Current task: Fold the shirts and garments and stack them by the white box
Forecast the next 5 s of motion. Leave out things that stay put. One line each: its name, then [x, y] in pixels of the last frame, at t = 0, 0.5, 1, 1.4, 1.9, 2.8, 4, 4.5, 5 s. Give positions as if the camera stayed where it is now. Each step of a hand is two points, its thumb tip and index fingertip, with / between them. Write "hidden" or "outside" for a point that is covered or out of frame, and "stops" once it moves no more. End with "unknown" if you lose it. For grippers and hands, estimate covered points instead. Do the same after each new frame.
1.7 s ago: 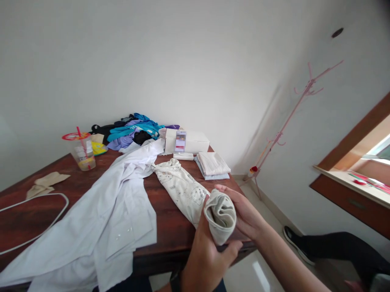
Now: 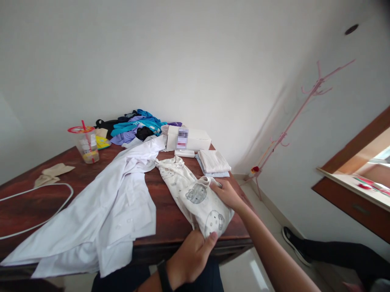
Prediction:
cream Hello Kitty print garment: [198, 199] [195, 202] [197, 201] [197, 199] [196, 201] [190, 198] [190, 197] [191, 194] [192, 191]
left hand: [219, 239]/[222, 225] outside/[211, 252] [195, 256]/[215, 218] [199, 240]/[208, 206] [193, 239]/[205, 212] [183, 204]/[171, 187] [193, 202]/[194, 179] [189, 193]/[192, 178] [188, 193]/[192, 178]
right hand: [209, 185]/[209, 191] [208, 189]/[208, 197] [212, 195]/[213, 202] [223, 208]/[218, 192] [230, 237]/[219, 221] [195, 175]/[197, 178] [194, 187]/[192, 180] [196, 178]/[196, 179] [197, 177]/[194, 180]

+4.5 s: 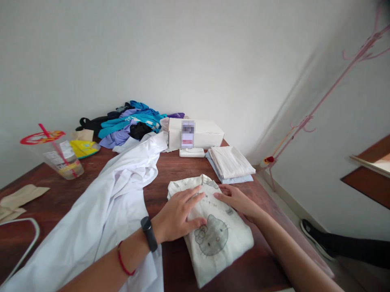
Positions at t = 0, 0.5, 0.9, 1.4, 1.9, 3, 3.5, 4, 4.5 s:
cream Hello Kitty print garment: [211, 225] [211, 228] [216, 225] [243, 133] hidden [234, 159] stops
left hand: [207, 224]/[207, 194] [206, 223]/[208, 194] [191, 195]/[192, 178] [183, 185]/[181, 173] [184, 187]/[184, 177] [189, 193]/[191, 195] [193, 196]/[195, 199] [197, 200]/[193, 205] [200, 204]/[190, 217]
right hand: [214, 194]/[212, 191] [216, 195]/[210, 196] [222, 191]/[213, 185] [252, 121]/[241, 121] unknown

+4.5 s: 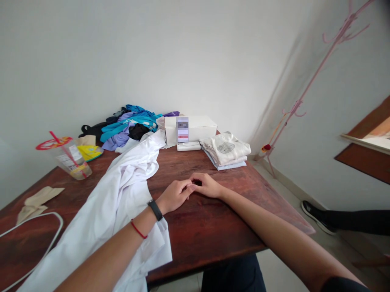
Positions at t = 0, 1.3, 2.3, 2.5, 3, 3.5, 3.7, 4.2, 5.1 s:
white collared dress shirt: [119, 209] [119, 209] [119, 209] [119, 209] [119, 209] [109, 224] [110, 224] [123, 229] [180, 220]
left hand: [196, 185]/[189, 197] [195, 183]/[190, 197] [194, 183]/[190, 197] [194, 182]/[189, 197] [143, 180]/[137, 171] [130, 171]/[116, 168] [122, 169]/[116, 171] [135, 165]/[128, 158] [251, 248]/[243, 253]
right hand: [189, 187]/[189, 186] [188, 188]/[190, 188] [188, 188]/[189, 188] [188, 188]/[189, 188] [189, 188]/[188, 188] [189, 186]/[188, 188] [189, 186]/[188, 188] [189, 186]/[189, 188] [195, 172]/[186, 181]

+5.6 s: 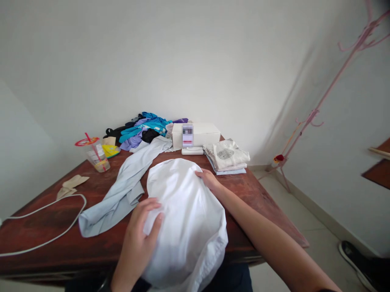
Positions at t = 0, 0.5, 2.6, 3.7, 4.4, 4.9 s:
white collared dress shirt: [185, 221] [183, 228] [141, 252] [189, 226] [182, 237] [181, 242]
left hand: [162, 215]/[161, 209] [157, 207]/[165, 205] [142, 184]/[134, 180] [154, 194]/[161, 190] [159, 212]/[144, 189] [147, 217]/[146, 202]

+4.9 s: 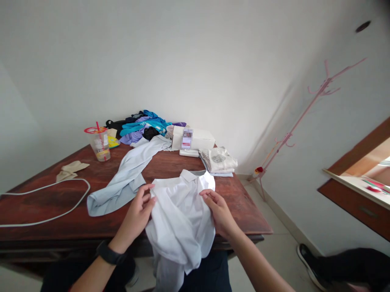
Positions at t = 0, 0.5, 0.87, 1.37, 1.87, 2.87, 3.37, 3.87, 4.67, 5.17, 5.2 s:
white collared dress shirt: [180, 223] [174, 224] [176, 229] [176, 229] [182, 211] [179, 220] stops
left hand: [159, 198]/[155, 188] [106, 171]/[109, 169] [130, 195]/[128, 192] [118, 191]/[121, 191] unknown
right hand: [204, 195]/[202, 196] [249, 185]/[249, 182] [242, 205]/[238, 204] [229, 199]/[227, 197] [239, 174]/[236, 174] [189, 195]/[191, 180] unknown

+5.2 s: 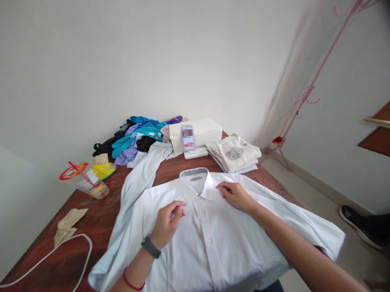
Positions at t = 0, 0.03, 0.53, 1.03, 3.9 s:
left hand: [183, 207]/[186, 208] [183, 207]/[187, 208] [184, 210]/[188, 209] [186, 211]/[190, 212] outside

